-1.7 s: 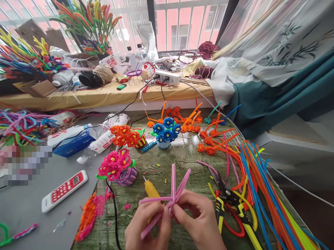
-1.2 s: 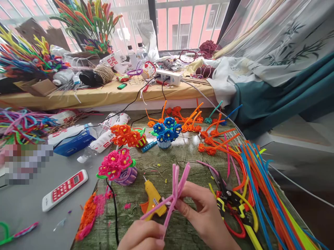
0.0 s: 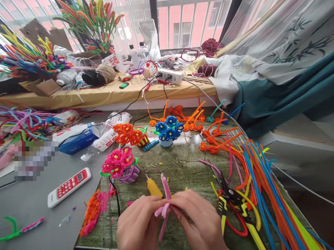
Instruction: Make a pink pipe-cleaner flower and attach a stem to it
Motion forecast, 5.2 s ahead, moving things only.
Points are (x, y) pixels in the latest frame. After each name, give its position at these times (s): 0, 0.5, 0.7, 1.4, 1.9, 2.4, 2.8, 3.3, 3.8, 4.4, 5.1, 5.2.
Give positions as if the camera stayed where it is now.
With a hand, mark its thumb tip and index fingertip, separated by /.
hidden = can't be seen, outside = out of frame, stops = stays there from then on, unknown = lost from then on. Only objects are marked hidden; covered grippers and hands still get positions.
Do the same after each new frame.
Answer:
pink pipe-cleaner flower: (167, 206) (171, 201) (171, 200) (176, 205) (179, 198) (176, 198) (176, 200) (174, 200) (178, 203) (177, 200) (180, 198) (180, 199)
left hand: (162, 208)/(170, 209) (161, 198)/(161, 201) (161, 196)/(161, 199) (181, 208)/(174, 199) (178, 200)/(178, 207) (176, 200)/(176, 204) (173, 202)/(177, 204) (172, 203)/(177, 206) (179, 200)/(178, 202) (177, 198)/(175, 201) (180, 206)/(179, 204) (177, 210)/(179, 203)
right hand: (172, 207)/(164, 208) (177, 199)/(175, 199) (176, 200)/(174, 195) (174, 198)/(174, 202) (180, 194)/(182, 198) (184, 199)/(182, 196) (182, 198)/(178, 197) (181, 200)/(175, 204) (176, 196)/(181, 203) (203, 189)/(188, 181) (180, 205)/(174, 201) (180, 204)/(173, 201)

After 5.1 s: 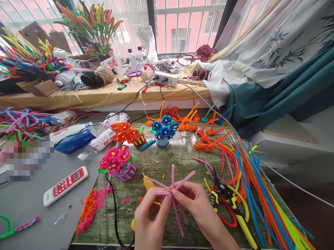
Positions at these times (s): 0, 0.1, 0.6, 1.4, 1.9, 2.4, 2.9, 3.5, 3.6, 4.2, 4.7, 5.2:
pink pipe-cleaner flower: (172, 190) (173, 190) (176, 198) (175, 200) (177, 200) (174, 197) (173, 193) (174, 192) (175, 192) (181, 201) (182, 195) (180, 199)
left hand: (172, 197)/(172, 196) (169, 200)/(172, 195) (171, 207)/(176, 212) (170, 222)/(174, 224) (174, 204)/(172, 217) (175, 198)/(172, 214) (174, 194)/(171, 202) (177, 194)/(176, 196) (177, 195)/(176, 198) (172, 216)/(182, 215) (172, 203)/(173, 206) (183, 201)/(179, 207)
right hand: (172, 195)/(167, 193) (172, 194)/(167, 194) (176, 193)/(168, 194) (174, 199)/(172, 197) (176, 192)/(175, 195) (172, 202)/(172, 187) (171, 196)/(173, 178) (172, 192)/(169, 177) (173, 192)/(171, 175) (178, 204)/(172, 179) (182, 194)/(182, 169) (185, 201)/(179, 186)

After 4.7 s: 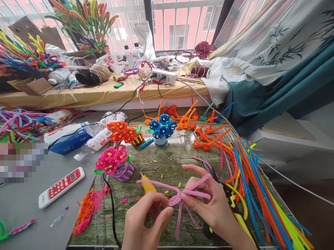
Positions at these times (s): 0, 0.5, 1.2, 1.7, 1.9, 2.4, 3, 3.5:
left hand: (171, 204)/(172, 207) (181, 202)/(177, 208) (174, 200)/(176, 212) (177, 203)/(173, 211) (179, 201)/(175, 208) (179, 202)/(175, 207) (181, 204)/(179, 207) (182, 200)/(181, 203)
right hand: (180, 195)/(181, 169) (184, 202)/(177, 188) (186, 201)/(179, 190) (181, 198)/(180, 183) (180, 196)/(182, 179) (181, 194)/(185, 178) (180, 196)/(184, 179) (179, 198)/(180, 193)

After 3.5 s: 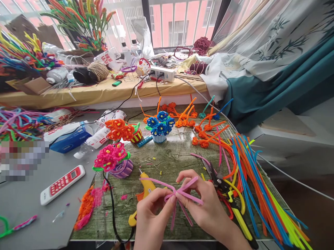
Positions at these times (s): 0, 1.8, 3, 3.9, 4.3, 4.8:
pink pipe-cleaner flower: (176, 193) (185, 212) (180, 200) (179, 222) (176, 224) (178, 222)
left hand: (179, 196)/(178, 199) (167, 220)/(176, 203) (171, 211)/(177, 208) (179, 209)/(174, 222) (177, 214)/(174, 222) (178, 213)/(175, 222)
right hand: (176, 194)/(177, 188) (185, 227)/(178, 187) (178, 200)/(178, 180) (192, 193)/(186, 200) (170, 225)/(173, 221) (175, 217)/(178, 222)

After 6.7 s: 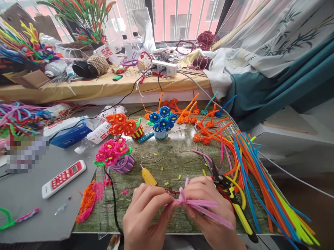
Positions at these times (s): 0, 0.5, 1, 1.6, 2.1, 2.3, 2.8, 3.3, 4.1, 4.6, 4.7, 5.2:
pink pipe-cleaner flower: (183, 201) (186, 205) (187, 191) (177, 183) (183, 187) (181, 190) (182, 196) (181, 198) (177, 197) (175, 196) stops
left hand: (173, 203)/(175, 205) (171, 204)/(175, 205) (175, 200)/(176, 202) (169, 200)/(173, 199) (174, 207)/(180, 203) (174, 199)/(175, 190) (175, 199)/(180, 201) (186, 216)/(188, 215) (180, 209)/(180, 222) unknown
right hand: (183, 199)/(181, 202) (187, 207)/(182, 208) (190, 192)/(186, 198) (187, 188)/(185, 179) (182, 191)/(176, 196) (181, 194)/(178, 205) (190, 200)/(180, 201) (179, 199)/(175, 204) (176, 191)/(176, 198) (174, 192)/(173, 200) (175, 192)/(174, 199) (173, 199)/(172, 199)

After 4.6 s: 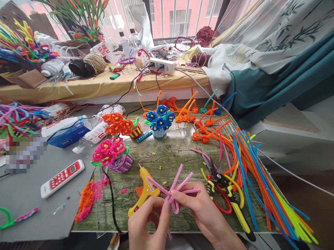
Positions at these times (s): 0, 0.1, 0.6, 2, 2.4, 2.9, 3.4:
right hand: (170, 192)/(169, 200) (171, 192)/(170, 199) (168, 200)/(168, 199) (169, 191)/(167, 200) (173, 192)/(173, 201) (171, 193)/(175, 198) (175, 194)/(171, 201)

